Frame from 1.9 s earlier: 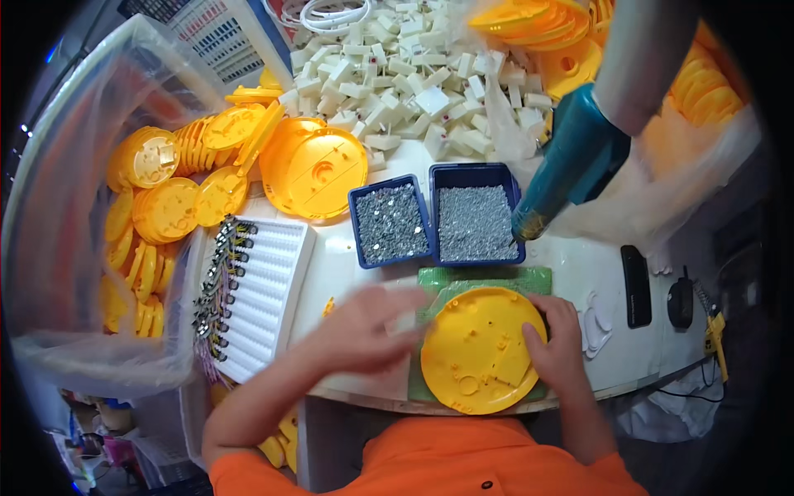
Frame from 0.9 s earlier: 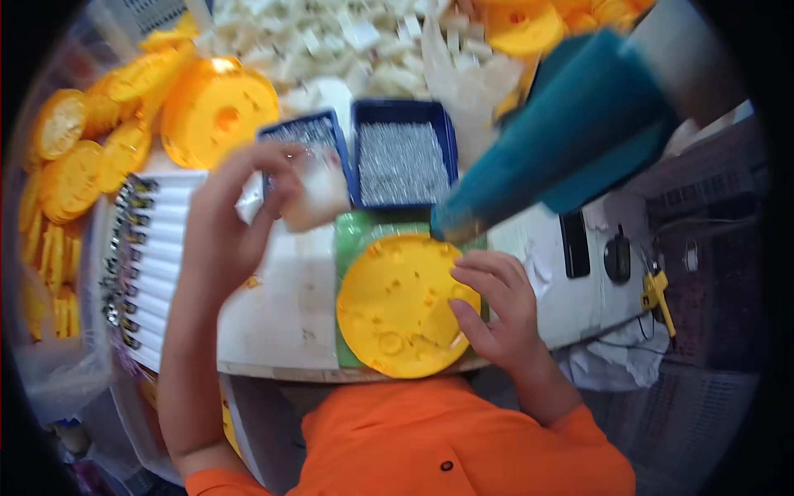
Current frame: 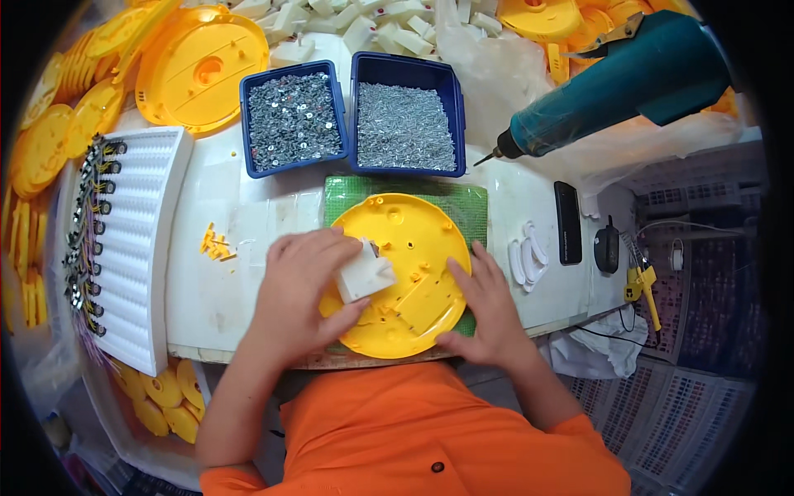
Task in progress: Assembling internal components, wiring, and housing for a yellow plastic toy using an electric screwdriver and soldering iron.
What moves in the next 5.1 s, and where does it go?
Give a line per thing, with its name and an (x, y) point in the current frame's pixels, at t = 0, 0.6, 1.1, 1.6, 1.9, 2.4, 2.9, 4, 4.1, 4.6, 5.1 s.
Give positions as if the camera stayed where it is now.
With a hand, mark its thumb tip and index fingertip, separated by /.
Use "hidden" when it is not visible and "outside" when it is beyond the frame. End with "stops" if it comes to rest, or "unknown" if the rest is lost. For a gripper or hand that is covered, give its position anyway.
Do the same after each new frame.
round yellow toy housing: (395, 275) (389, 300) (389, 300) (389, 300) (400, 304) (401, 296) stops
white plastic gearbox: (365, 272) (396, 341) (391, 302) (382, 302) (396, 300) (400, 293) stops
left hand: (357, 302)/(354, 247) (377, 364)/(397, 322) (376, 335)/(379, 283) (377, 335)/(376, 272) (393, 326)/(402, 269) (380, 136)/(375, 126) (377, 141)/(366, 135) (361, 268)/(359, 260) (365, 265)/(364, 259) (377, 272)/(370, 268) (393, 248)/(386, 239)
right hand: (436, 333)/(450, 265) (409, 318)/(387, 307) (416, 292)/(409, 248) (401, 318)/(393, 293) (464, 221)/(455, 207) (426, 141)/(430, 138) (442, 205)/(442, 194) (434, 256)/(435, 248) (421, 259)/(419, 251) (416, 270)/(414, 263) (429, 258)/(427, 249)

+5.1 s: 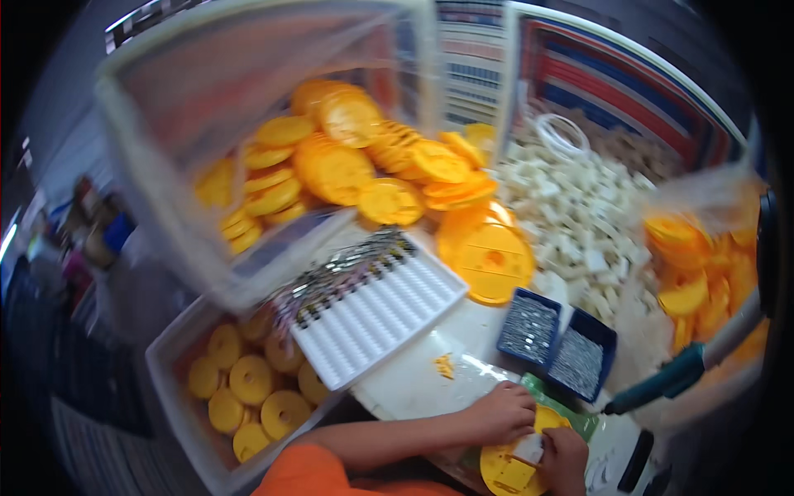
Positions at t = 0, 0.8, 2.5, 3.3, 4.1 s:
teal electric screwdriver: (664, 381) (664, 381) (664, 381) (657, 406) (595, 464)
left hand: (527, 428)/(525, 422) (571, 354)/(573, 347) (493, 458)/(500, 451) (524, 470)/(546, 435) (525, 475)/(550, 437)
right hand: (540, 446)/(543, 439) (595, 361)/(598, 354) (524, 476)/(530, 465) (688, 408)/(642, 361) (612, 467)/(577, 450)

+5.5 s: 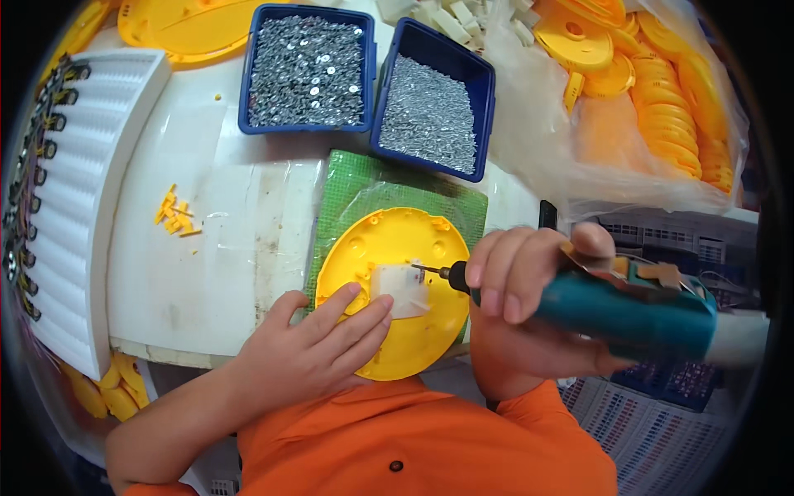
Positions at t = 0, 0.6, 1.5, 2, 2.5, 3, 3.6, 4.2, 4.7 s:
round yellow toy housing: (395, 293) (390, 292) (393, 286) (413, 284) (401, 288) stops
teal electric screwdriver: (598, 305) (550, 307) (563, 363) (673, 163) stops
small speaker with wires and circuit board: hidden hidden hidden hidden hidden hidden hidden (345, 360) (404, 364)
left hand: (368, 371)/(373, 322) (372, 364)/(378, 317) (365, 357)/(364, 314) (383, 356)/(381, 308) (48, 235)/(31, 217) unknown
right hand: (637, 328)/(554, 191) (611, 369)/(507, 266) (627, 395)/(566, 256) (430, 284)/(434, 275) (432, 277)/(430, 274) (428, 282)/(428, 272) (436, 283)/(436, 270) (373, 336)/(334, 340) (398, 367)/(384, 335)

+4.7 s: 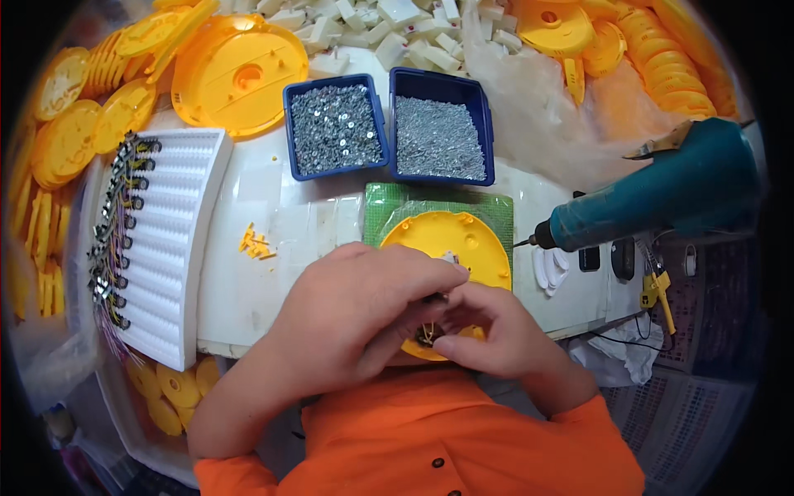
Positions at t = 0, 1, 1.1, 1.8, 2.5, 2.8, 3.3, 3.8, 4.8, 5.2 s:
teal electric screwdriver: (655, 196) (655, 196) (655, 196) (631, 201) (585, 259) (582, 265) (558, 256) (532, 239) (582, 261) (589, 258)
small speaker with wires and circuit board: (427, 332) (403, 290) stops
left hand: (416, 306)/(449, 281) (350, 140)/(345, 120) (341, 135)/(336, 120) (338, 142)/(334, 137) (404, 305)/(418, 292) (406, 307)/(420, 293) (396, 319)/(397, 284) (415, 354)/(403, 318) (329, 141)/(328, 129) (338, 161)/(327, 156)
right hand: (434, 347)/(422, 321) (405, 304)/(413, 282) (404, 304)/(414, 281) (707, 254)/(555, 153) (649, 268)/(481, 205) (650, 269)/(488, 207) (624, 273)/(485, 202) (599, 259)/(455, 190) (650, 270)/(509, 205) (647, 281)/(501, 211)

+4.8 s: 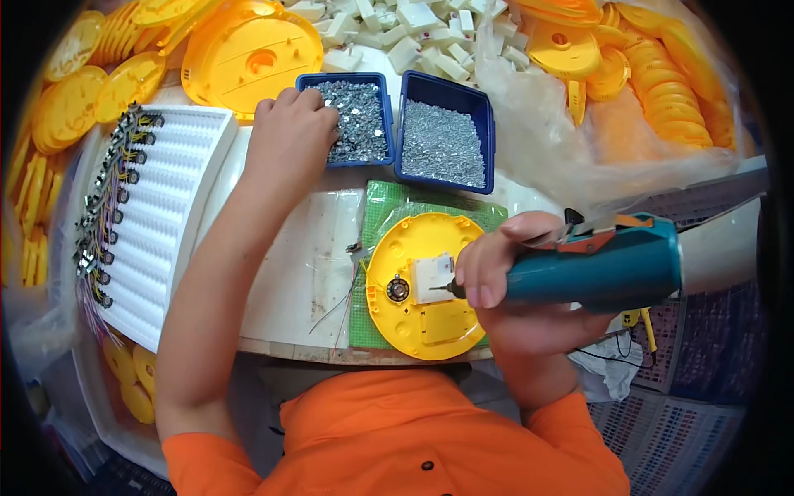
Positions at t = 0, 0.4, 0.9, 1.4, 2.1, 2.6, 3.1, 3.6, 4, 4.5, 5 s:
round yellow toy housing: (432, 286) (432, 286) (432, 286) (432, 286) (432, 286) (432, 286) (432, 286) (432, 286) (430, 273) (429, 267) (432, 263)
teal electric screwdriver: (578, 268) (581, 266) (570, 275) (570, 283) (551, 287) (551, 303) (555, 295) (548, 118) stops
small speaker with wires and circuit board: (397, 289) (397, 289) (397, 289) (397, 289) (397, 289) (397, 289) (397, 289) (399, 289) (394, 277) (393, 271) (397, 266)
left hand: (337, 136)/(337, 124) (345, 157)/(335, 150) (400, 304)/(398, 294) (407, 317)/(401, 299) (399, 353)/(395, 287) (396, 349)/(395, 287) (396, 341)/(390, 277) (348, 284)/(345, 270) (321, 320)/(328, 321) (332, 303)/(333, 283) (317, 308)/(322, 300)
right hand: (640, 279)/(517, 209) (638, 289)/(507, 215) (630, 298)/(482, 228) (629, 296)/(484, 227) (600, 315)/(468, 247) (529, 292)/(460, 274) (556, 279)/(451, 233) (516, 284)/(532, 240) (449, 310)/(451, 292) (458, 310)/(456, 298) (445, 335)/(445, 325)

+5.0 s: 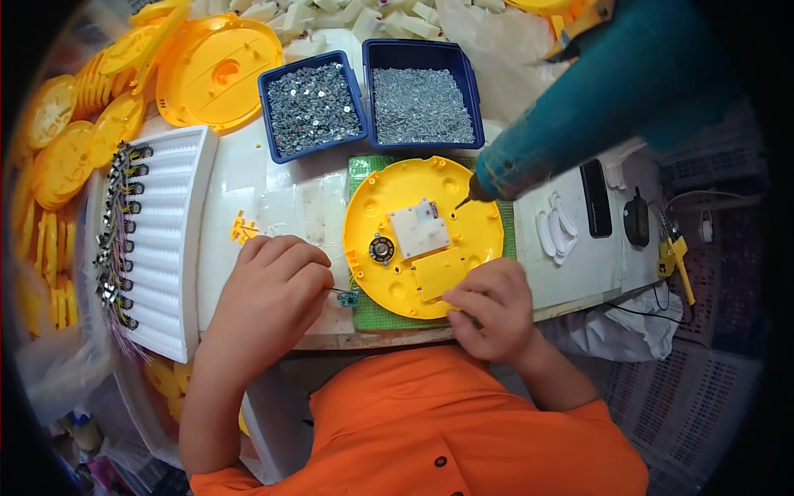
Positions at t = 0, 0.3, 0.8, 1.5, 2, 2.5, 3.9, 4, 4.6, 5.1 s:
yellow soldering iron: (674, 257) (674, 257) (674, 257) (674, 257) (674, 257) (674, 257) (576, 283) (560, 286) (505, 314) (495, 324)
left hand: (317, 298)/(319, 289) (252, 343)/(235, 325) (254, 276)/(244, 241) (229, 316)/(211, 295) (320, 273)/(308, 268) (281, 277)/(305, 253) (386, 319)/(394, 303) (386, 318)/(395, 302) (386, 291)/(387, 286) (385, 284)/(384, 280)
right hand: (456, 309)/(452, 298) (453, 312)/(452, 298) (444, 312)/(447, 300) (362, 305)/(352, 282) (405, 327)/(397, 308) (523, 296)/(523, 285) (601, 304)/(609, 262) (589, 310)/(597, 265) (510, 340)/(530, 307) (491, 360)/(517, 331)

